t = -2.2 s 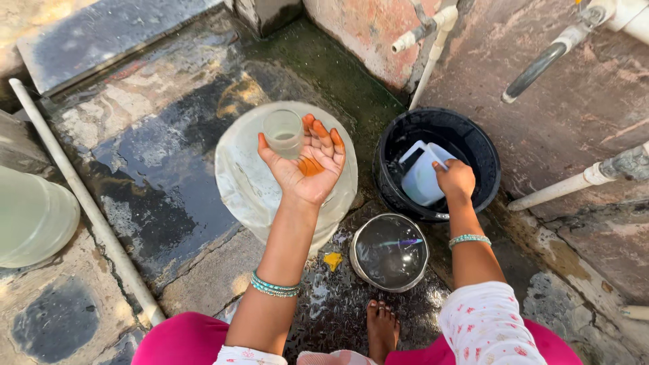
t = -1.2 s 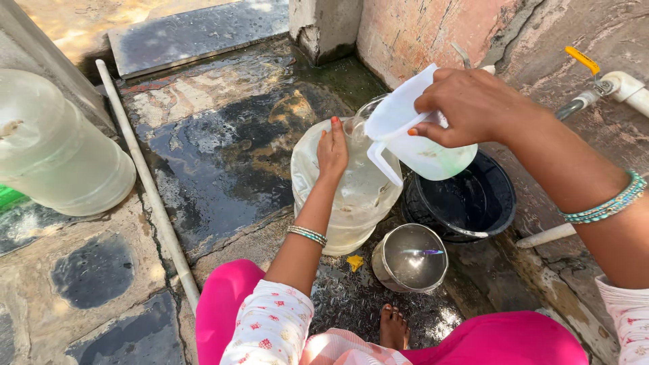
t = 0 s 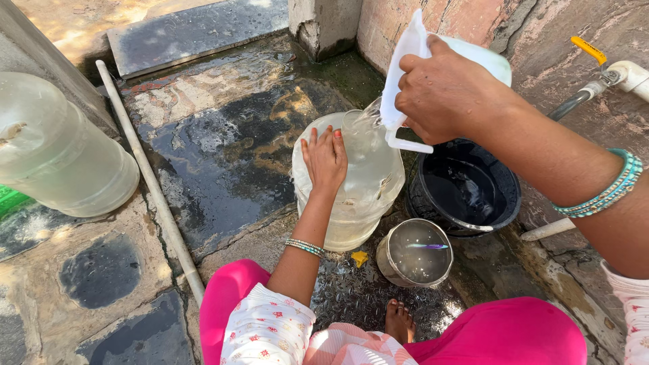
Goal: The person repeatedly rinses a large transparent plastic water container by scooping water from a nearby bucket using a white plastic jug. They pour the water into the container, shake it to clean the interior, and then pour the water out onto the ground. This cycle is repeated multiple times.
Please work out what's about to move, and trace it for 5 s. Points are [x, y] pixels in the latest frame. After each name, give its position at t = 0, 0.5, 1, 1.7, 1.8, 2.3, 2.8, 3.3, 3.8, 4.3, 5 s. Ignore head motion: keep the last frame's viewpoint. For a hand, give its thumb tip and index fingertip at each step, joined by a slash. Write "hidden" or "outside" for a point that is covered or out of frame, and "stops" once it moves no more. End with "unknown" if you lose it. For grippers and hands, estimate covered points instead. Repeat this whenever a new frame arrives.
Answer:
large transparent plastic water container: [348, 180] [355, 180] [342, 182] [354, 142] [337, 113] [413, 101] [353, 198] [428, 91] [363, 201] [384, 118] [366, 80]
white plastic jug: [441, 81] [466, 138] [474, 186] stops
left hand: [338, 133]/[339, 131] [388, 196]/[375, 168] [326, 202]/[308, 178] [265, 204]/[273, 202] [242, 208]/[253, 189] [252, 170]/[255, 144] [290, 140]/[246, 147] [303, 143]/[245, 67] [289, 142]/[250, 146] [248, 138]/[217, 98] [225, 115]/[192, 78]
right hand: [416, 120]/[428, 112] [453, 158]/[474, 149] [357, 150]/[380, 117] [437, 23]/[458, 7] [438, 32]/outside outside [458, 196]/[448, 239] [557, 149]/[529, 140] [478, 180]/[464, 204] [553, 144]/[535, 131] [545, 143]/[531, 129]

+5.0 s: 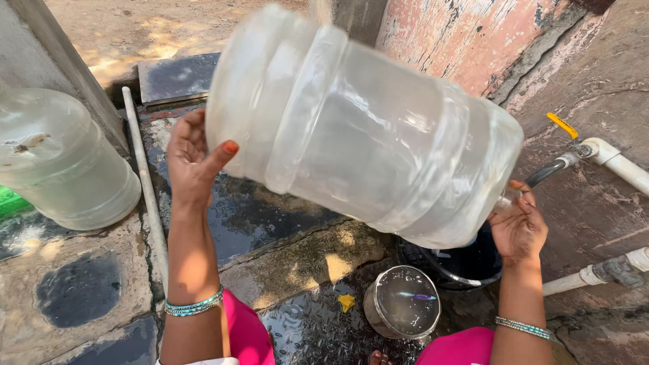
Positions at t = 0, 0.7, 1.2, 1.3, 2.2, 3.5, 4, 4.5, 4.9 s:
large transparent plastic water container: [365, 132] [347, 238] [390, 147] [393, 154] [380, 151] [336, 225] [391, 154] [346, 250] [373, 139]
left hand: [243, 148]/[218, 116] [284, 185]/[251, 194] [256, 194]/[229, 128] [273, 201]/[238, 131] [229, 196]/[213, 136] [266, 176]/[237, 177] [182, 191]/[194, 139] [279, 195]/[241, 204] [226, 187]/[205, 135]
right hand: [523, 201]/[510, 187] [451, 225]/[444, 253] [528, 194]/[504, 185] [531, 192]/[503, 186] [532, 198]/[512, 183] [439, 240]/[440, 229] [549, 209]/[531, 201] [458, 224]/[450, 249] [522, 195]/[504, 177]

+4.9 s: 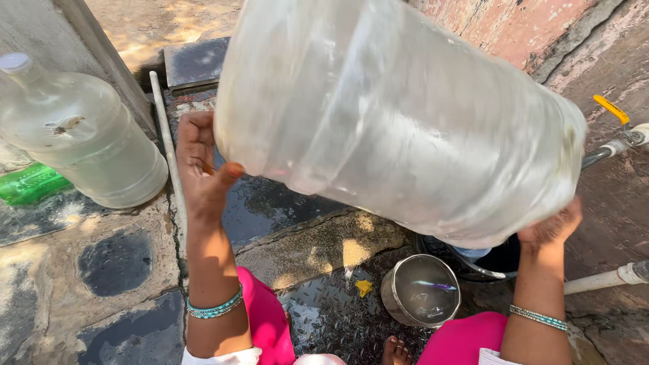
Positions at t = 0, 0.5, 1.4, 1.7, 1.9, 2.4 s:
large transparent plastic water container: [398, 117] [362, 211] [373, 164] [362, 221] [387, 144] [359, 148]
left hand: [243, 167]/[222, 113] [287, 167]/[259, 169] [282, 159]/[252, 139] [295, 177]/[266, 175] [243, 166]/[236, 125] [265, 164]/[227, 129]
right hand: [562, 179]/[543, 159] [489, 204]/[470, 221] [511, 183]/[485, 189] [482, 209]/[476, 217] [555, 182]/[533, 181] [497, 181]/[479, 183]

